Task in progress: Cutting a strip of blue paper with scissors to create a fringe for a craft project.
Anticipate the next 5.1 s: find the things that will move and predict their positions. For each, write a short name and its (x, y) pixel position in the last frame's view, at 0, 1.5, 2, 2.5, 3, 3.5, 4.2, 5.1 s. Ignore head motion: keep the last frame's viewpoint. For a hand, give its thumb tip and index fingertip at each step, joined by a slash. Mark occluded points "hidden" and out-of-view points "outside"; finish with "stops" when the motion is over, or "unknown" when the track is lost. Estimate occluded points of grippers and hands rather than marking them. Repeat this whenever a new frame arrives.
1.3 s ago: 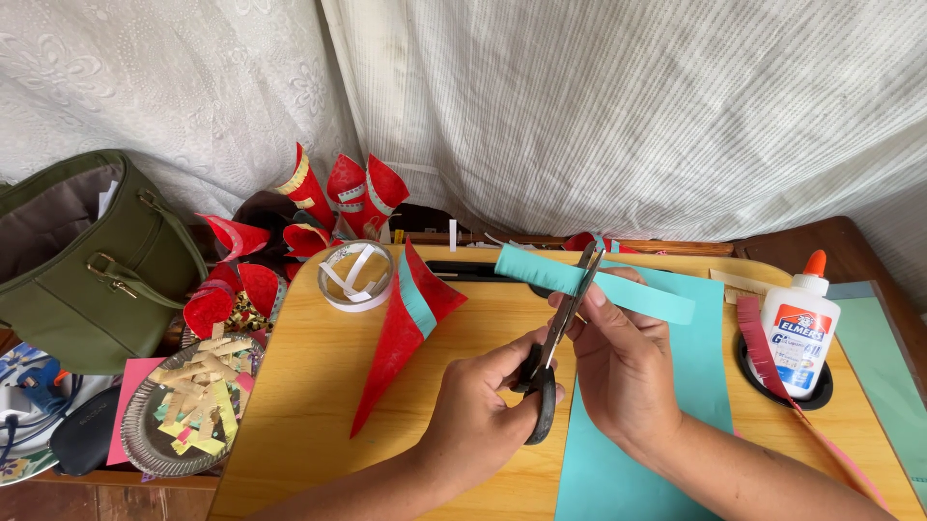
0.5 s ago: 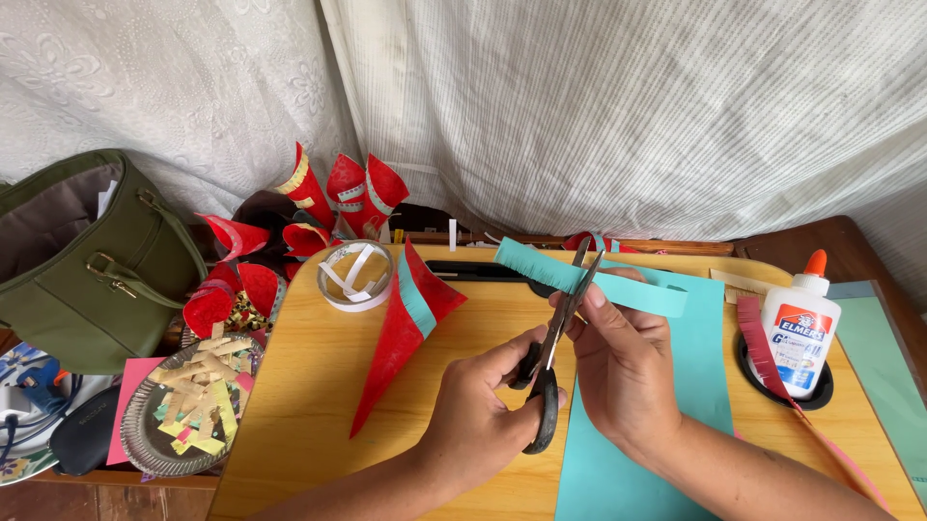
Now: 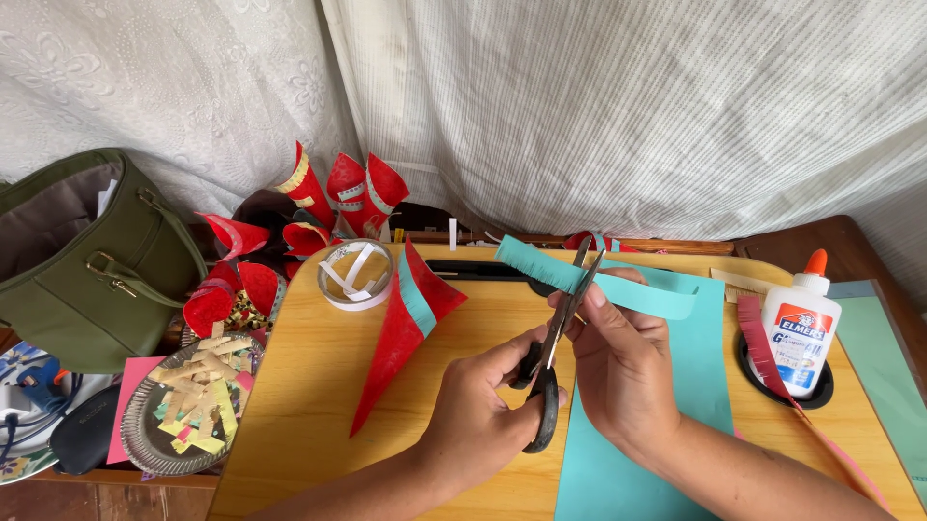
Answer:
left hand: (565, 393)/(571, 333) (562, 396)/(572, 337) (563, 395)/(568, 365) (560, 394)/(567, 349) (562, 392)/(567, 341) stops
right hand: (588, 295)/(582, 304) (592, 295)/(568, 310) (592, 295)/(569, 321) (589, 294)/(564, 322) (589, 294)/(562, 320) (591, 295)/(570, 322) (591, 293)/(566, 314) (592, 295)/(565, 311)

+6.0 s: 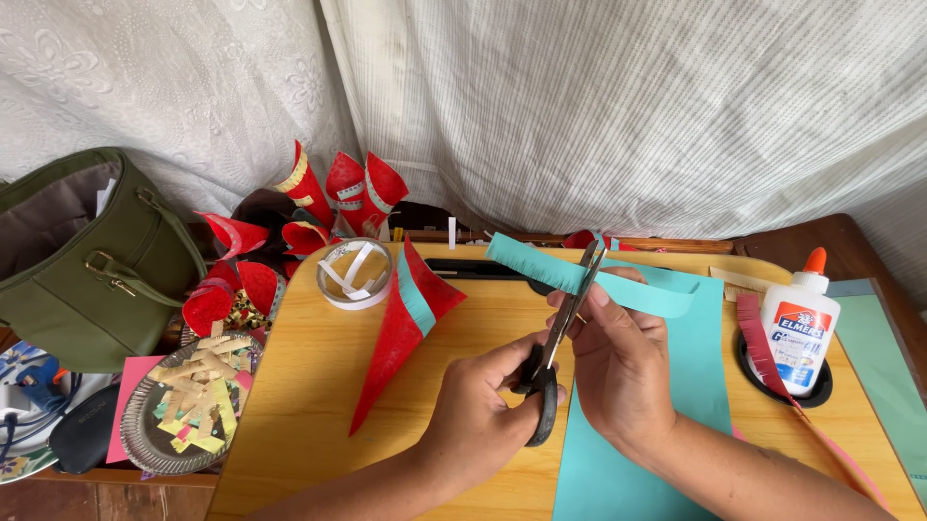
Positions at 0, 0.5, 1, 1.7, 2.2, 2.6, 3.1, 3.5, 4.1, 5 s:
right hand: (595, 292)/(570, 306) (590, 292)/(581, 295) (587, 293)/(584, 294) (591, 294)/(579, 297) (595, 294)/(570, 307) (591, 296)/(573, 302) (594, 294)/(596, 285) (592, 293)/(588, 286) (591, 295)/(571, 306) (593, 293)/(571, 307)

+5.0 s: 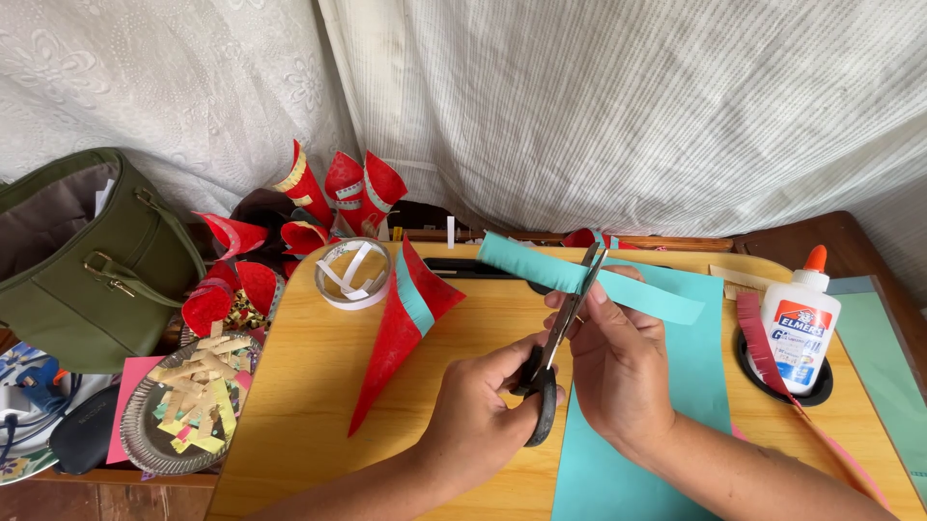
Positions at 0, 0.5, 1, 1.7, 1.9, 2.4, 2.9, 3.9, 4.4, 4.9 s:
right hand: (593, 291)/(571, 306) (598, 291)/(569, 308) (597, 289)/(568, 303) (596, 290)/(589, 293) (596, 289)/(579, 293) (593, 290)/(580, 294) (594, 289)/(573, 300) (592, 289)/(570, 302) (590, 289)/(568, 305) (586, 289)/(560, 303)

